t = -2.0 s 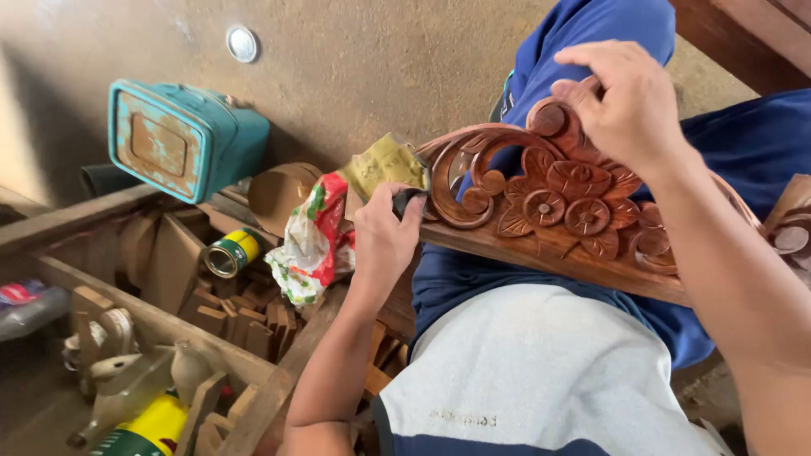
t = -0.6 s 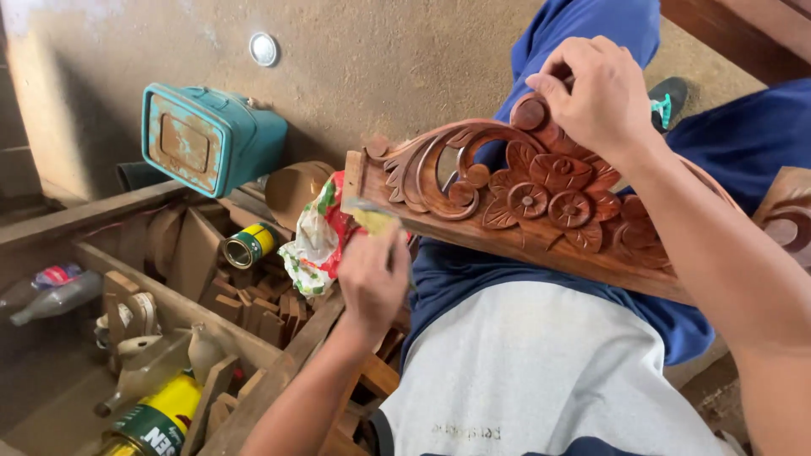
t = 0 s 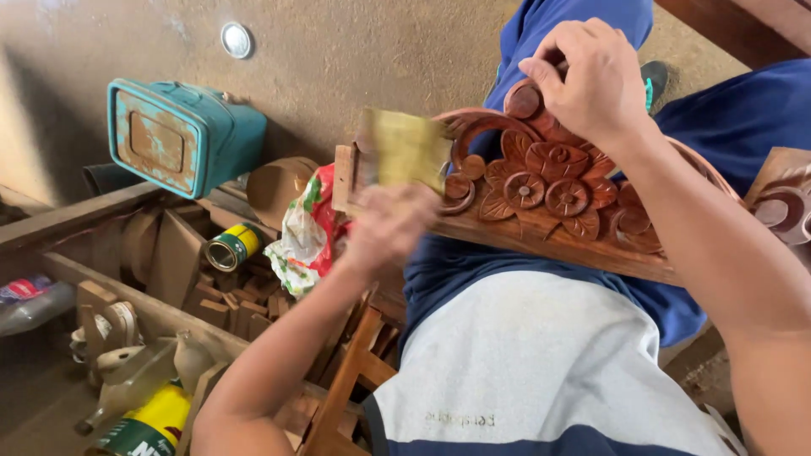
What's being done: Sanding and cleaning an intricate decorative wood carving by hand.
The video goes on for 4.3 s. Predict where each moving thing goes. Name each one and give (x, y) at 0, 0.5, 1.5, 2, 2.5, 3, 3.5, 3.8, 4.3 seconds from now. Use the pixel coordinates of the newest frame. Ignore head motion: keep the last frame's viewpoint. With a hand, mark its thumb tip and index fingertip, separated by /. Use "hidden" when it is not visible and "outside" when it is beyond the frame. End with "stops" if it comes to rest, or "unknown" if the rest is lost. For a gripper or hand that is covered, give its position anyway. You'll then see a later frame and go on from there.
folded yellow sandpaper: (403, 152) (423, 107) (485, 160) (454, 149) (497, 136) (534, 104) (507, 111) (470, 115) (487, 62)
long carved wooden panel: (564, 196) (566, 196) (594, 183) (588, 191) (586, 180) (558, 195) stops
left hand: (418, 216)/(435, 207) (418, 172)/(428, 160) (428, 106)/(422, 106) (418, 102)/(406, 127) (375, 78)/(403, 89) (520, 121)/(521, 68) (371, 96)/(369, 131) (382, 97)/(379, 130) (375, 100)/(369, 130)
right hand: (526, 62)/(548, 67) (525, 67)/(548, 72) (519, 203)/(480, 181) (491, 184)/(458, 164) (518, 186)/(484, 170) (566, 93)/(485, 72) (491, 115)/(510, 96) (455, 144)/(465, 113) (460, 87)/(478, 62)

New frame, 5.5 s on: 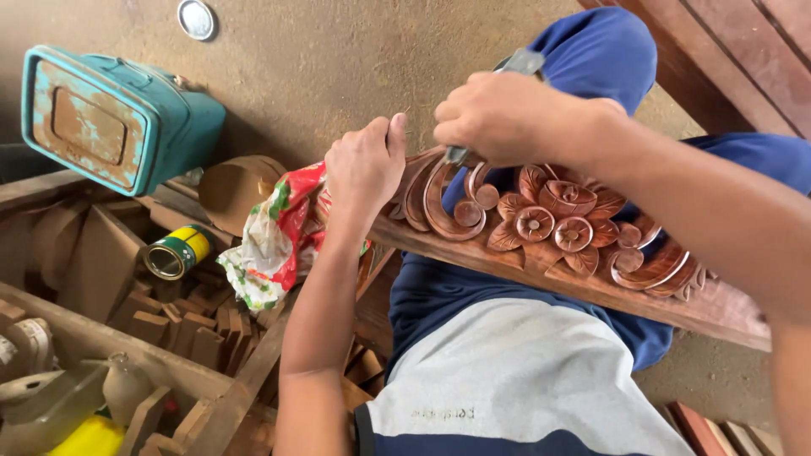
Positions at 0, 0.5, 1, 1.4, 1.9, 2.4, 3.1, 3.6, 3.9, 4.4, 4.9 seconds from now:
folded yellow sandpaper: (488, 114) (449, 158) (656, 113) (640, 172) (557, 186) (660, 225) (605, 234) (639, 290) (592, 254) (581, 263) (616, 291)
long carved wooden panel: (573, 234) (574, 234) (579, 238) (605, 241) (602, 247) (607, 243) (611, 249) (619, 243) (610, 245) stops
left hand: (402, 120)/(383, 147) (400, 120)/(383, 148) (410, 126)/(391, 153) (532, 158)/(528, 120) (534, 152)/(516, 141) (534, 152)/(514, 149) (525, 176)/(539, 133) (527, 175)/(535, 133) (524, 174)/(531, 131) stops
right hand: (455, 146)/(468, 145) (455, 177)/(460, 156) (582, 104)/(597, 122) (603, 183)/(636, 173) (525, 191)/(564, 182) (631, 226)/(661, 207) (587, 226)/(602, 231) (609, 279)/(630, 283) (575, 246)/(606, 246) (549, 264)/(584, 257) (584, 292)/(608, 283)

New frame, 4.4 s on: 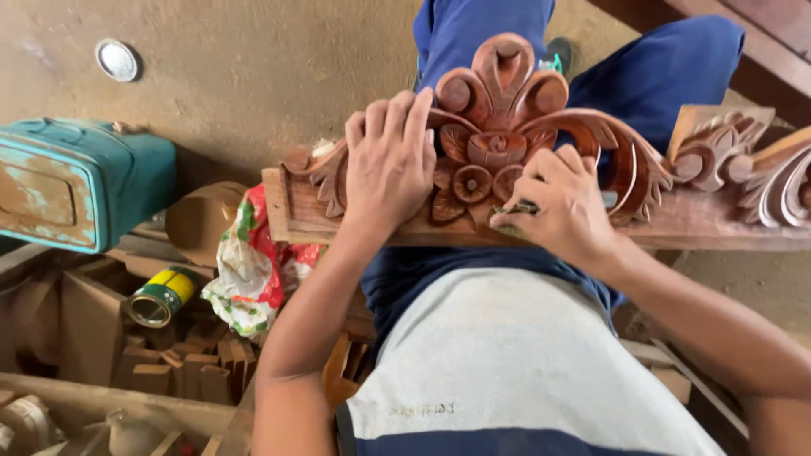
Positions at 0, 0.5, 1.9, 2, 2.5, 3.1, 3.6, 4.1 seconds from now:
folded yellow sandpaper: (520, 213) (564, 234) (627, 196) (638, 175) (643, 205) (674, 179) (680, 100) (587, 154)
long carved wooden panel: (530, 185) (534, 187) (565, 189) (560, 188) (561, 188) (560, 184) (553, 184) (550, 188)
left hand: (429, 136)/(426, 92) (429, 136)/(430, 90) (483, 89)/(447, 79) (481, 86)/(448, 86) (484, 72)/(453, 81) (484, 77)/(455, 77) (481, 67)/(449, 86) (476, 71)/(447, 89)
right hand: (487, 222)/(521, 206) (532, 242)/(556, 228) (614, 224)/(613, 200) (653, 195)/(645, 156) (619, 225)/(583, 212) (645, 197)/(613, 177) (664, 94)/(663, 68) (558, 188)/(531, 166)

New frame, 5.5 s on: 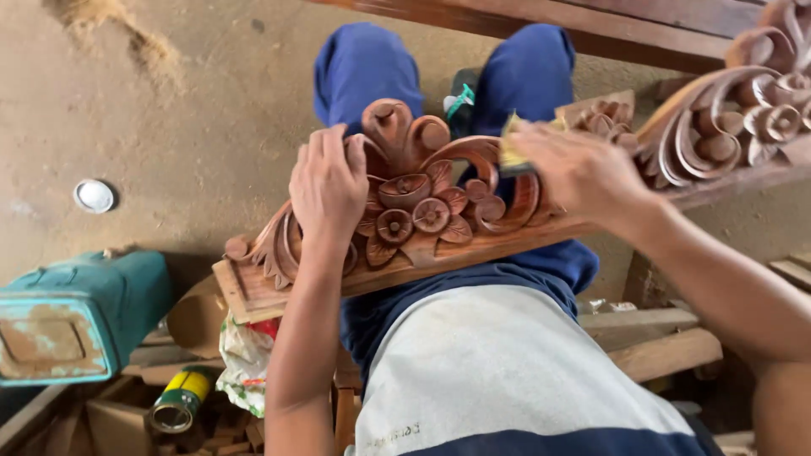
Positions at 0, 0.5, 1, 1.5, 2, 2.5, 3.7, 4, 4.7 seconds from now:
folded yellow sandpaper: (526, 146) (591, 167) (577, 189) (573, 149) (572, 108) (534, 147) (492, 130) (490, 135) (450, 140)
left hand: (357, 140)/(342, 130) (476, 197)/(465, 138) (475, 191)/(479, 141) (473, 191)/(477, 142) (471, 193)/(471, 144) (468, 190)/(473, 141) (417, 166)/(417, 132) (404, 164)/(408, 134) (344, 154)/(333, 155)
right hand: (540, 154)/(515, 141) (588, 186)/(560, 167) (555, 209)/(535, 189) (551, 166)/(529, 149) (615, 106)/(588, 105) (519, 161)/(556, 162) (469, 154)/(519, 147) (477, 164)/(520, 156) (439, 149)/(468, 143)

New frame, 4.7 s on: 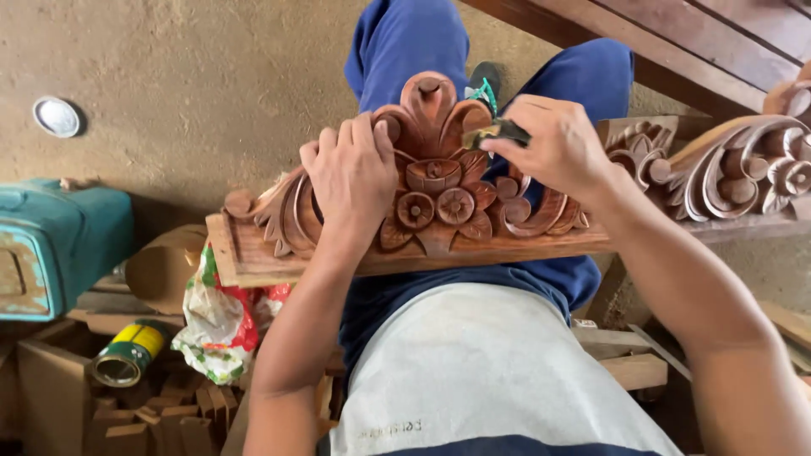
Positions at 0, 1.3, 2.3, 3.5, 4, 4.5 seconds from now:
folded yellow sandpaper: (497, 134) (607, 142) (634, 208) (725, 245) (594, 242) (653, 236)
long carved wooden panel: (497, 206) (508, 205) (516, 208) (512, 210) stops
left hand: (383, 126)/(367, 124) (394, 126)/(375, 115) (405, 127)/(381, 109) (455, 251)/(458, 190) (437, 263)/(442, 205) (441, 264)/(443, 205)
right hand: (484, 141)/(514, 141) (586, 139)/(601, 141) (613, 217)/(588, 182) (700, 248)/(690, 231) (571, 273)/(543, 255) (623, 249)/(606, 242)

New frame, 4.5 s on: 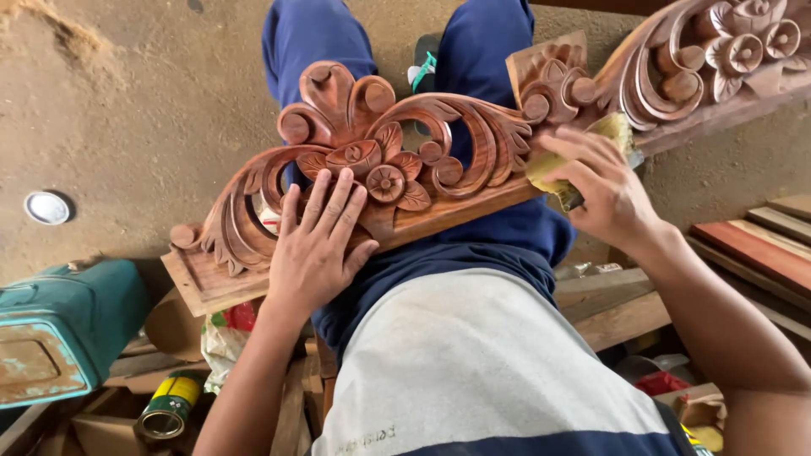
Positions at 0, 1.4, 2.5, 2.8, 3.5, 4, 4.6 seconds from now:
folded yellow sandpaper: (583, 158) (476, 188) (215, 236) (287, 247) (285, 284) (145, 347) (179, 298)
long carved wooden panel: (433, 175) (428, 177) (359, 230) (396, 184) (401, 182) (405, 177) (406, 178)
left hand: (380, 245)/(365, 187) (375, 236)/(363, 188) (244, 252)/(212, 217) (321, 261)/(310, 229) (317, 296)/(302, 266) (145, 342)/(147, 321) (220, 292)/(191, 262)
right hand: (558, 180)/(542, 178) (449, 205)/(429, 206) (231, 211)/(228, 189) (379, 119)/(383, 88) (389, 137)/(416, 102) (397, 139)/(417, 103) (400, 139)/(417, 99)

